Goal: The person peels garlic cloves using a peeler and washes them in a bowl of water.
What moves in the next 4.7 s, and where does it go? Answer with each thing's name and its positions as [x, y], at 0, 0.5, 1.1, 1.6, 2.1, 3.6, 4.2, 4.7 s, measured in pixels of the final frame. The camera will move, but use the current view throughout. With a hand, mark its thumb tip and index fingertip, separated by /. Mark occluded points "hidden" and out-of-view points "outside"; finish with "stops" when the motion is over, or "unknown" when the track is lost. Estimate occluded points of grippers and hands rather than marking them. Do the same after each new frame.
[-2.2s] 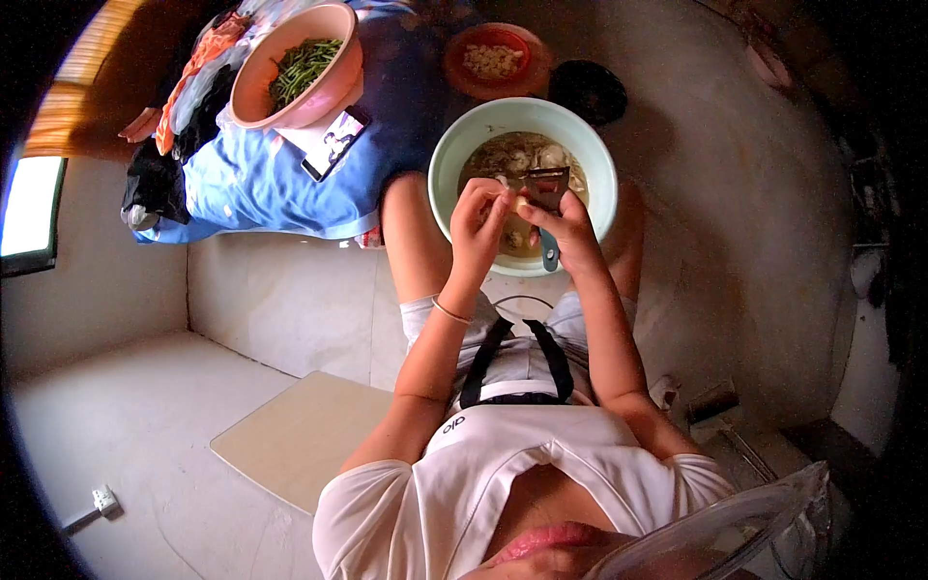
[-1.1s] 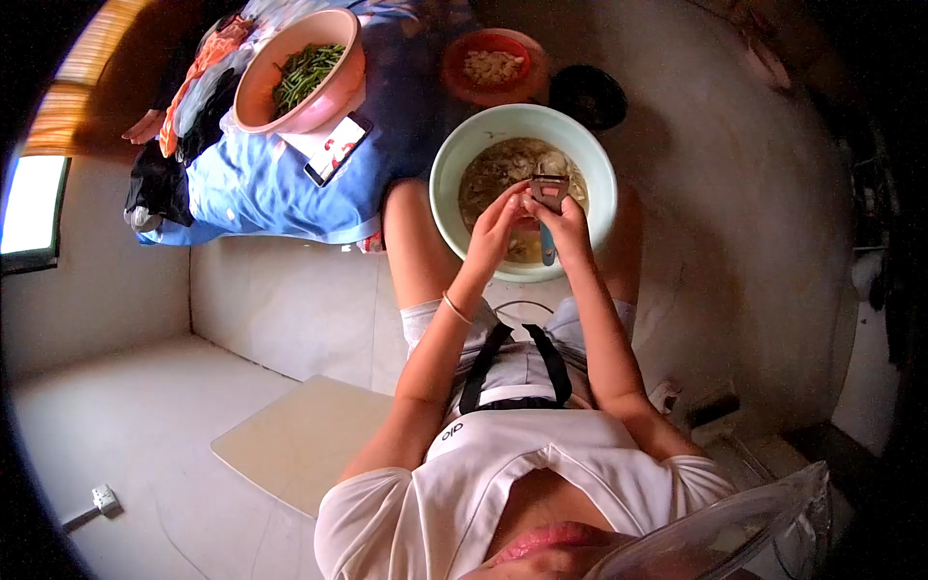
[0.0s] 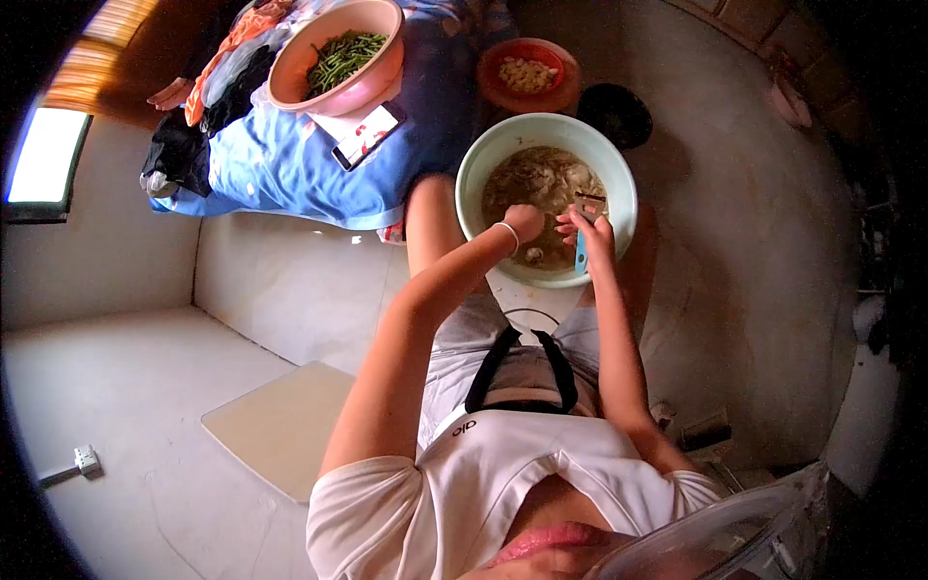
metal peeler with blue handle: [586, 229] [584, 230] [580, 232] [566, 230] [553, 228] [561, 222] [594, 206] [591, 208]
left hand: [535, 226]/[532, 226] [527, 225]/[522, 224] [523, 223]/[519, 224] [511, 219]/[506, 217] [546, 194]/[561, 189] [528, 51]/[529, 49] [525, 201]/[531, 200] [531, 207]/[529, 206]
right hand: [573, 206]/[570, 203] [572, 208]/[567, 206] [568, 211]/[563, 209] [561, 241]/[565, 235] [551, 235]/[557, 222] [561, 229]/[571, 227] [585, 205]/[602, 194] [579, 209]/[587, 204]

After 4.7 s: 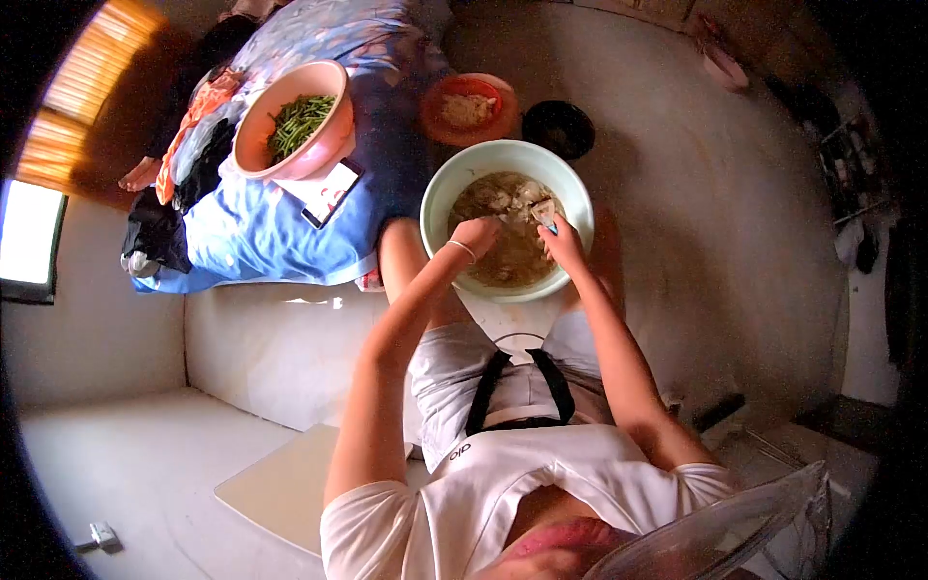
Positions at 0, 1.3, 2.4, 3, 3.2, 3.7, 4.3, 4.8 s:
metal peeler with blue handle: [548, 217] [537, 230] [534, 232] [524, 250] [522, 249] [524, 250] [520, 255] [515, 266]
garlic clove: hidden [507, 219] [506, 222] [495, 225] [495, 225] [496, 222] [492, 218] [451, 211]
left hand: [494, 231]/[491, 231] [495, 216]/[491, 211] [494, 216]/[509, 214] [490, 210]/[496, 217] [488, 208]/[491, 217] [489, 210]/[491, 218] [480, 205]/[489, 209] [439, 207]/[451, 205]
right hand: [537, 222]/[544, 216] [526, 222]/[523, 213] [529, 214]/[523, 221] [516, 230]/[512, 253] [515, 230]/[512, 264] [516, 231]/[520, 264] [510, 236]/[517, 264] [502, 251]/[500, 250]

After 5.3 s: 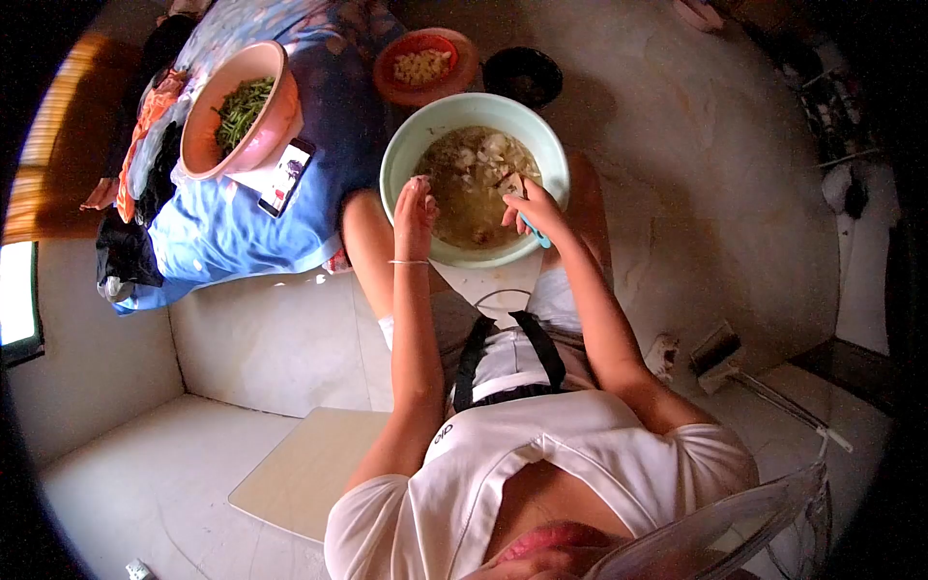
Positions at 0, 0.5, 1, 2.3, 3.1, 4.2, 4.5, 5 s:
metal peeler with blue handle: [522, 207] [524, 204] [515, 196] [476, 196] [499, 200] [493, 181] [498, 201] [490, 217]
garlic clove: [423, 181] [430, 183] [447, 189] [433, 188] [428, 182] [462, 179] [456, 182] [459, 190]
left hand: [413, 180]/[423, 174] [422, 181]/[433, 175] [445, 182]/[457, 185] [424, 179]/[433, 176] [411, 170]/[435, 182] [449, 168]/[463, 174] [440, 170]/[455, 173] [447, 172]/[458, 177]
right hand: [505, 195]/[508, 189] [508, 186]/[506, 189] [497, 185]/[498, 193] [457, 195]/[466, 187] [486, 182]/[491, 191] [470, 183]/[473, 177] [490, 173]/[483, 197] [479, 184]/[473, 208]

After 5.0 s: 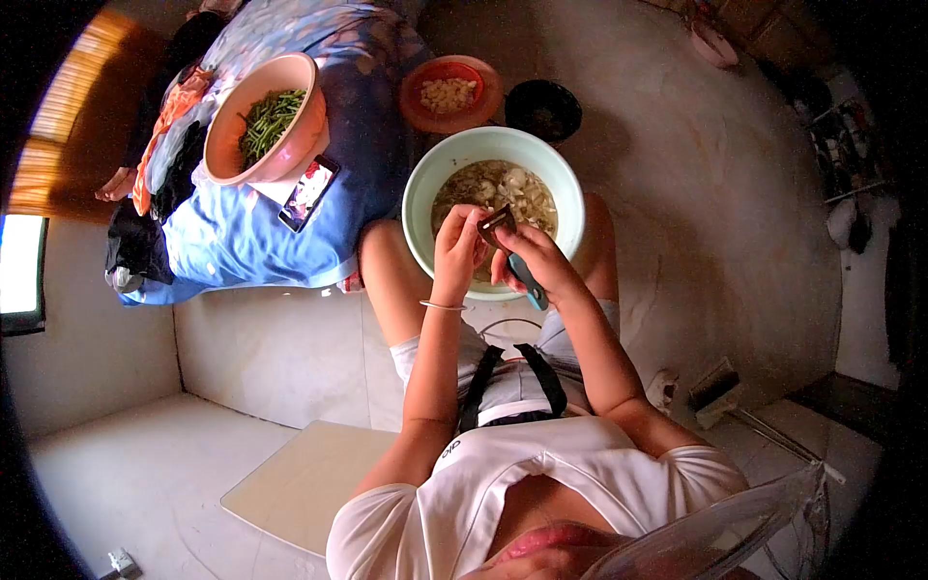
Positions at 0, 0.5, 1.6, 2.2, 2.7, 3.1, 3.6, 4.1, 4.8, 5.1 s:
metal peeler with blue handle: [512, 255] [517, 257] [526, 262] [527, 262] [536, 239] [523, 236] [514, 241] [519, 242] [543, 231] [513, 228]
garlic clove: [483, 226] [488, 224] [499, 225] [497, 226] [491, 225] [488, 229] [476, 226] [464, 215] [469, 220] [487, 225]
left hand: [473, 208]/[483, 213] [476, 209]/[486, 212] [487, 216]/[507, 224] [488, 215]/[505, 224] [478, 211]/[492, 215] [489, 226]/[493, 221] [464, 219]/[481, 214] [450, 207]/[475, 205] [451, 213]/[477, 207] [474, 221]/[492, 218]
right hand: [504, 223]/[496, 245] [505, 231]/[493, 239] [515, 238]/[505, 245] [520, 235]/[512, 251] [528, 217]/[524, 210] [508, 222]/[509, 206] [498, 231]/[501, 216] [502, 234]/[503, 219] [519, 219]/[520, 212] [487, 231]/[489, 210]

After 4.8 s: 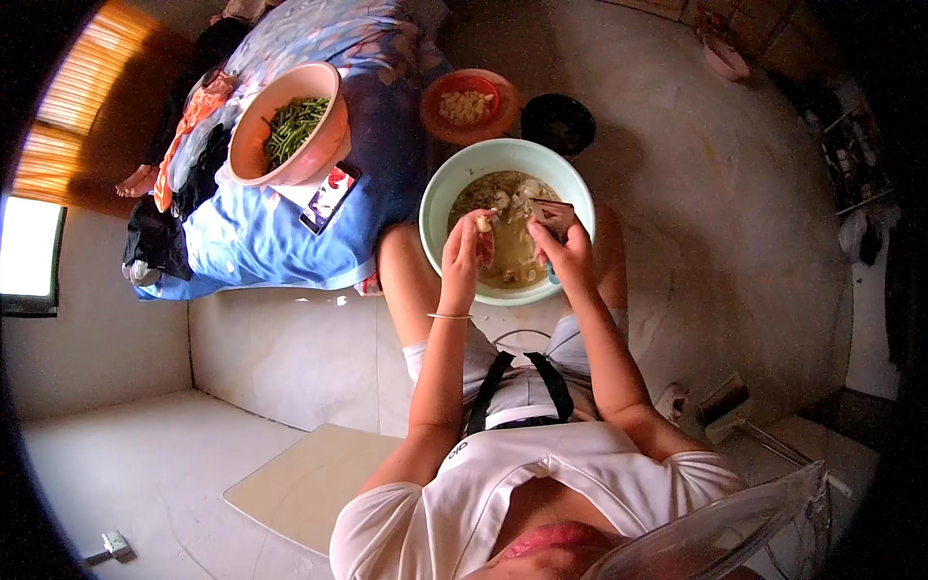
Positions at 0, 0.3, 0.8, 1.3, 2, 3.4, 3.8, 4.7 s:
metal peeler with blue handle: [552, 235] [524, 232] [525, 241] [525, 237] [543, 243] [531, 239] [528, 242] [547, 244]
garlic clove: [483, 223] [500, 229] [500, 238] [500, 233] [516, 228] [508, 232] [505, 235] [521, 228]
left hand: [466, 216]/[490, 212] [487, 225]/[505, 223] [495, 232]/[500, 237] [498, 230]/[497, 233] [493, 222]/[490, 227] [501, 239]/[504, 228] [502, 245]/[504, 233] [498, 229]/[504, 226]
right hand: [530, 223]/[531, 217] [499, 234]/[502, 215] [504, 242]/[510, 230] [512, 239]/[522, 230] [528, 227]/[519, 219] [516, 239]/[515, 217] [520, 240]/[514, 222] [526, 230]/[522, 220]

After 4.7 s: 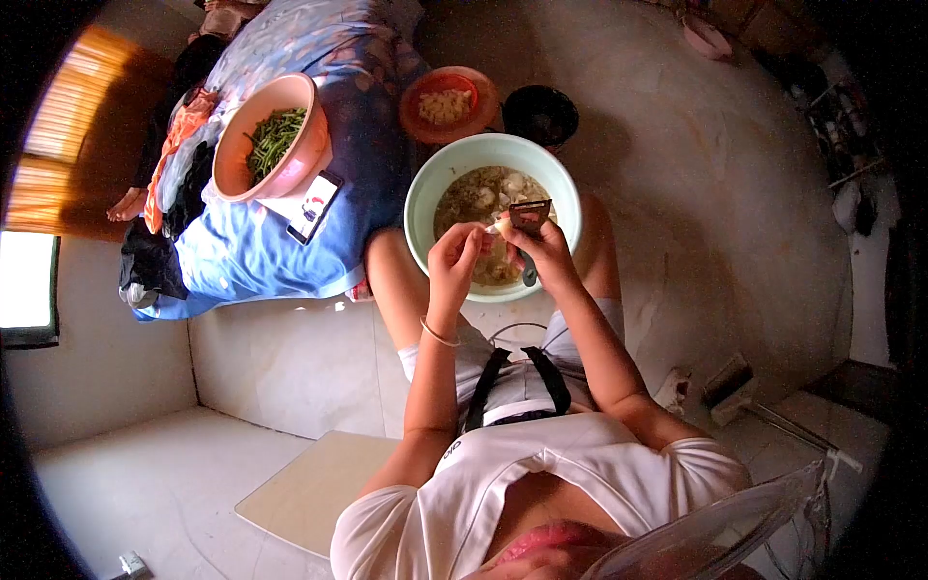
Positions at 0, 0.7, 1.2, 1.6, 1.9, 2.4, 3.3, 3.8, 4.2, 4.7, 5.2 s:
garlic clove: [502, 225] [513, 227] [504, 230] [500, 229] [496, 231] [508, 226] [503, 230] [505, 247] [512, 253] [513, 230] [523, 228]
left hand: [478, 228]/[485, 225] [481, 232]/[485, 224] [494, 235]/[495, 223] [494, 239]/[494, 225] [495, 240]/[494, 226] [491, 245]/[494, 228] [495, 237]/[492, 234] [494, 240]/[492, 244] [493, 244]/[491, 248] [473, 226]/[478, 230] [470, 239]/[470, 241]
right hand: [507, 227]/[503, 217] [529, 229]/[510, 214] [510, 239]/[502, 225] [512, 238]/[506, 221] [508, 236]/[502, 218] [514, 232]/[508, 221] [517, 231]/[505, 224] [513, 241]/[507, 229] [520, 252]/[509, 241] [518, 232]/[514, 220] [531, 227]/[524, 216]

